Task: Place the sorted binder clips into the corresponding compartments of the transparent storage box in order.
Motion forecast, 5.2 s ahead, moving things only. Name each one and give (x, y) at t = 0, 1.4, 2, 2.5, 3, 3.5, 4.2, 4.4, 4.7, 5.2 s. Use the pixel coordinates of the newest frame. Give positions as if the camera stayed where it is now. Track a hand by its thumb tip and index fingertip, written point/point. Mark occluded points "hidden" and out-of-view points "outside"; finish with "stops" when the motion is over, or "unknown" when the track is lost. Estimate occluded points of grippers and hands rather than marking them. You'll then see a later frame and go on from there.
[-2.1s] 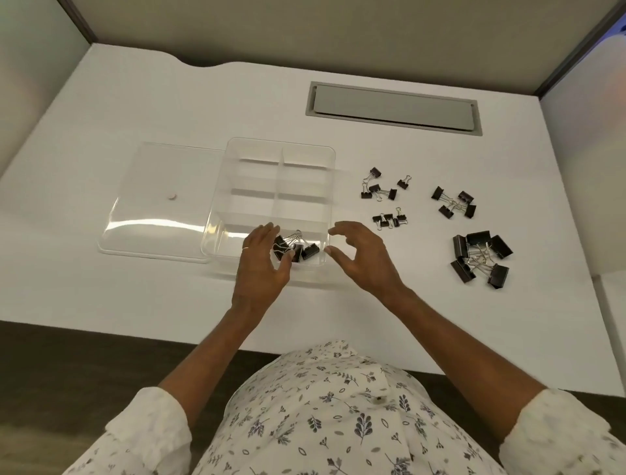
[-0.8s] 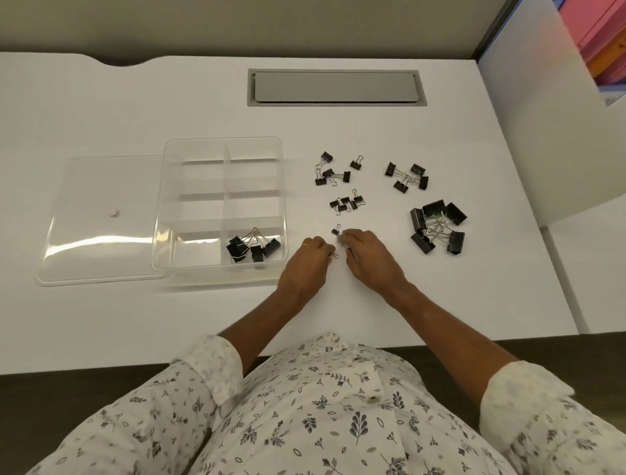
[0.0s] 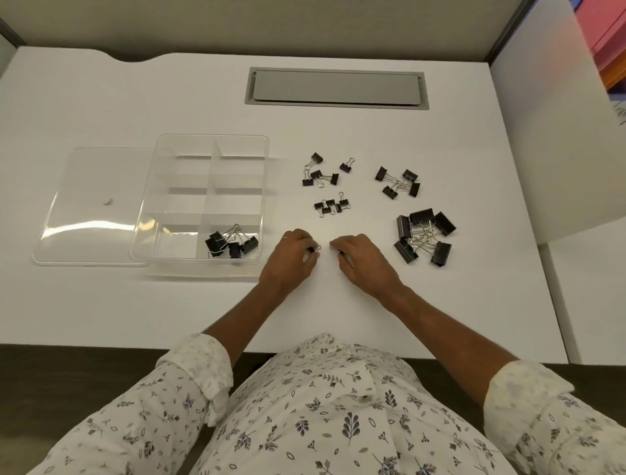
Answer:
small black binder clip: (319, 206) hidden hidden hidden (328, 213) (318, 230) (311, 234) (310, 234) (306, 226) (255, 180)
small black binder clip: hidden hidden hidden hidden hidden (325, 222) hidden hidden hidden (304, 231)
pair of small black binder clips: (335, 205) (335, 205) (335, 205) (335, 205) (342, 220) (334, 223) (340, 234) (346, 232) (342, 227) (281, 174)
tiny black binder clips: (313, 249) (233, 196) (227, 197) stops
tiny black binder clips: (336, 250) (264, 198) (246, 200) (232, 202) stops
left hand: (314, 253)/(315, 250) (218, 186)/(228, 186) (237, 173)/(247, 177) (311, 216)/(316, 200) (319, 237)/(327, 226) (311, 238)/(313, 225) (309, 239)/(311, 228) (309, 238)/(311, 228) (309, 230)/(310, 219) (244, 172)/(246, 167)
right hand: (344, 256)/(335, 244) (265, 177)/(251, 189) (303, 175)/(293, 172) (361, 228)/(348, 203) (352, 233)/(346, 219) (336, 229)/(329, 215) (341, 237)/(344, 235) (343, 234)/(346, 233) (343, 227)/(348, 220) (279, 173)/(278, 167)

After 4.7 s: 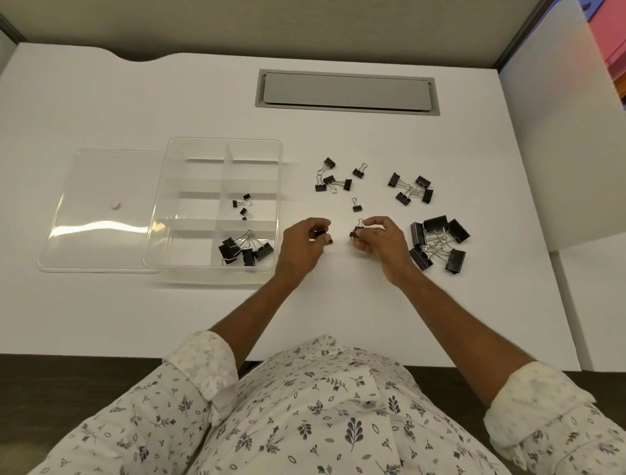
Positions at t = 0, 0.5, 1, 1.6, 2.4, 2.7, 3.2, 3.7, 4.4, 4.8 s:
small black binder clip: (321, 187) (321, 187) (321, 187) (321, 187) (321, 187) (321, 187) (321, 187) (321, 187) (324, 202) (315, 198)
small black binder clip: (347, 184) (347, 184) (347, 184) (347, 184) (347, 184) (347, 184) hidden hidden (359, 203) (358, 201)
small black binder clip: (357, 208) (357, 208) (357, 208) (357, 208) (352, 227) (329, 203) hidden hidden hidden hidden
small black binder clip: (319, 232) (269, 185) (257, 177) (242, 168) (242, 168) (242, 168) hidden hidden hidden hidden
small black binder clip: hidden (323, 239) (323, 239) (323, 239) (326, 230) (292, 196) hidden hidden hidden hidden
pair of small black binder clips: (356, 233) (297, 180) (266, 173) stops
left hand: (325, 237)/(325, 225) (261, 178)/(262, 173) (241, 146)/(250, 149) (321, 206)/(320, 196) (326, 232)/(331, 224) (298, 191)/(299, 182) (232, 138)/(235, 136) (289, 156)/(291, 151) (321, 202)/(329, 200) (312, 208)/(323, 200)
right hand: (358, 234)/(363, 227) (297, 180)/(295, 174) (286, 163)/(281, 144) (363, 204)/(353, 194) (350, 230)/(349, 226) (332, 198)/(325, 196) (283, 137)/(273, 126) (348, 173)/(337, 163) (352, 201)/(354, 195) (334, 195)/(327, 185)

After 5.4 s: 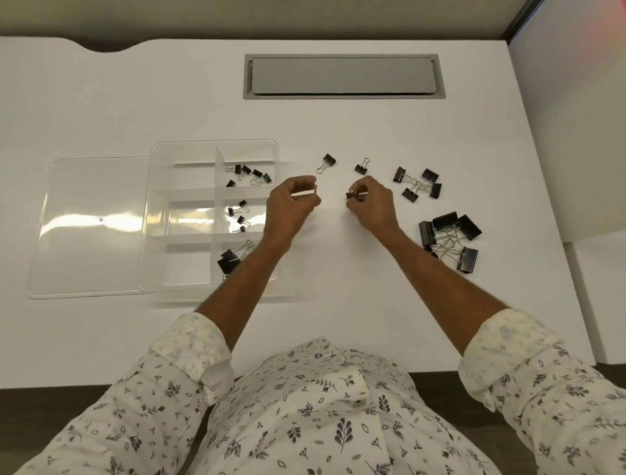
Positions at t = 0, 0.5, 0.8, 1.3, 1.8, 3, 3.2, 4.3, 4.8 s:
small black binder clip: (330, 160) (330, 160) (330, 160) (330, 160) (330, 160) (325, 170) (321, 169) (188, 162) (196, 167)
small black binder clip: (361, 169) (361, 169) (361, 169) (361, 169) hidden (367, 182) (353, 183) (199, 165) hidden
small black binder clip: (301, 193) (261, 185) (193, 169) (191, 169) (188, 170) (188, 170) (188, 170) hidden hidden
small black binder clip: (351, 196) (291, 169) (208, 151) hidden hidden hidden hidden hidden hidden
small black binder clip: (360, 198) (297, 178) (225, 157) (211, 164) (198, 171) (198, 171) (198, 171) hidden hidden
left hand: (316, 201)/(315, 184) (247, 178)/(249, 169) (177, 156)/(188, 156) (167, 138)/(190, 138) (307, 170)/(309, 158) (331, 174)/(329, 167) (324, 179)/(323, 164) (170, 159)/(178, 158) (239, 170)/(244, 162)
right hand: (354, 202)/(353, 194) (291, 170)/(284, 164) (219, 149)/(208, 149) (221, 142)/(210, 137) (357, 180)/(356, 161) (379, 182)/(363, 179) (368, 183)/(351, 178) (197, 159)/(200, 153) (282, 182)/(272, 176)

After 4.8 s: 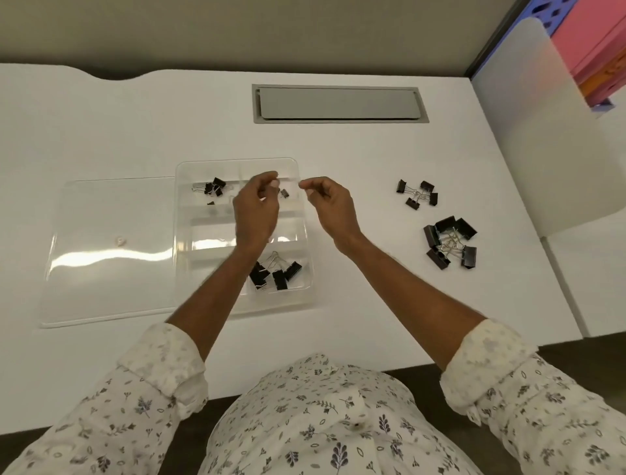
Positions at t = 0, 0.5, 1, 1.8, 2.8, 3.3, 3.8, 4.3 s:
large black binder clip: (438, 258) (443, 258) (448, 259) (430, 247) (202, 229) (199, 237) stops
large black binder clip: (468, 257) (468, 257) (468, 257) (465, 255) (247, 228) (236, 232) stops
left hand: (274, 183)/(276, 176) (399, 232)/(398, 221) (455, 269)/(442, 251) (440, 249)/(436, 248) (215, 240)/(201, 217) (194, 238)/(195, 215) (304, 240)/(303, 218) (412, 248)/(410, 227)
right hand: (312, 193)/(303, 188) (435, 235)/(429, 227) (470, 275)/(476, 252) (477, 258)/(470, 254) (244, 239)/(252, 225) (246, 226)/(243, 219) (339, 234)/(338, 223) (447, 247)/(446, 235)

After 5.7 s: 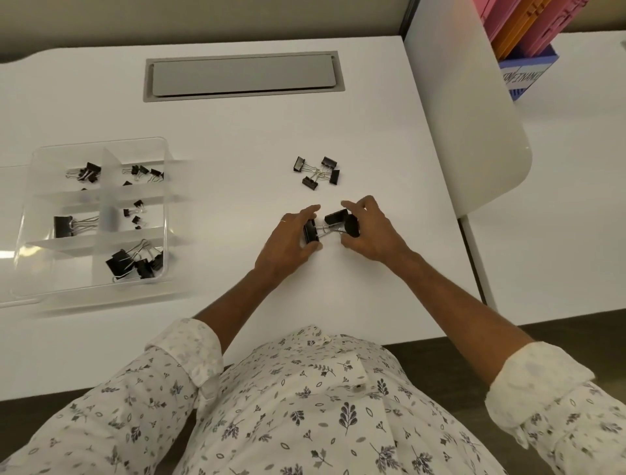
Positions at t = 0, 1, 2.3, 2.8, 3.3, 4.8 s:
large black binder clip: (311, 231) (217, 221) hidden hidden hidden hidden
large black binder clip: (335, 216) (274, 199) hidden hidden hidden hidden
large black binder clip: (351, 225) (279, 220) hidden hidden hidden hidden
medium black binder clip: (310, 183) (310, 183) (310, 183) (310, 183) (310, 183) (286, 180)
medium black binder clip: (329, 163) (329, 163) (329, 163) (329, 163) (329, 163) (328, 179)
medium black binder clip: (335, 176) (335, 176) (335, 176) (335, 176) hidden (326, 196)
left hand: (319, 245)/(315, 208) (221, 227)/(207, 204) (34, 228)/(39, 203) (133, 217)/(139, 193) (252, 216)/(256, 192) (288, 183)/(296, 163)
right hand: (344, 237)/(344, 206) (261, 215)/(264, 210) (90, 208)/(77, 192) (183, 212)/(184, 199) (327, 204)/(320, 181) (327, 205)/(325, 185)

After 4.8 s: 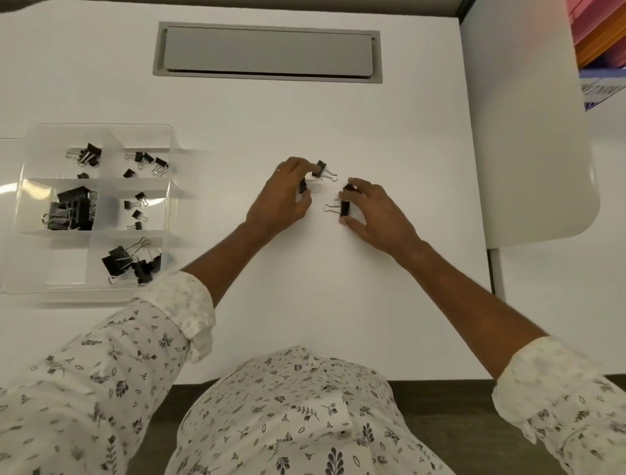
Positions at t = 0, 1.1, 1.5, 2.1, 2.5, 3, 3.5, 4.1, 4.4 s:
medium black binder clip: (320, 169) (290, 197) (271, 218) (112, 244) (95, 251) (75, 259) stops
medium black binder clip: (302, 185) hidden hidden (61, 268) (57, 269) stops
medium black binder clip: (349, 189) (351, 207) (352, 214) (352, 214) (352, 214) (353, 223) (354, 232) (347, 237) (324, 237)
medium black binder clip: (344, 208) (344, 224) (344, 224) (344, 224) (344, 224) (344, 224) (341, 235) (309, 234) (264, 212)
left hand: (305, 193)/(316, 171) (298, 207)/(298, 198) (259, 226)/(264, 207) outside/(44, 244) outside/(29, 233) (239, 251)/(243, 227) (335, 262)/(332, 238) (306, 244)/(314, 225) (245, 221)/(256, 206)
right hand: (345, 220)/(344, 197) (339, 238)/(345, 213) (273, 223)/(277, 209) (82, 254)/(89, 247) (102, 237)/(99, 235) (334, 246)/(334, 218) (353, 253)/(354, 235) (347, 237)/(346, 231) (328, 237)/(316, 235)

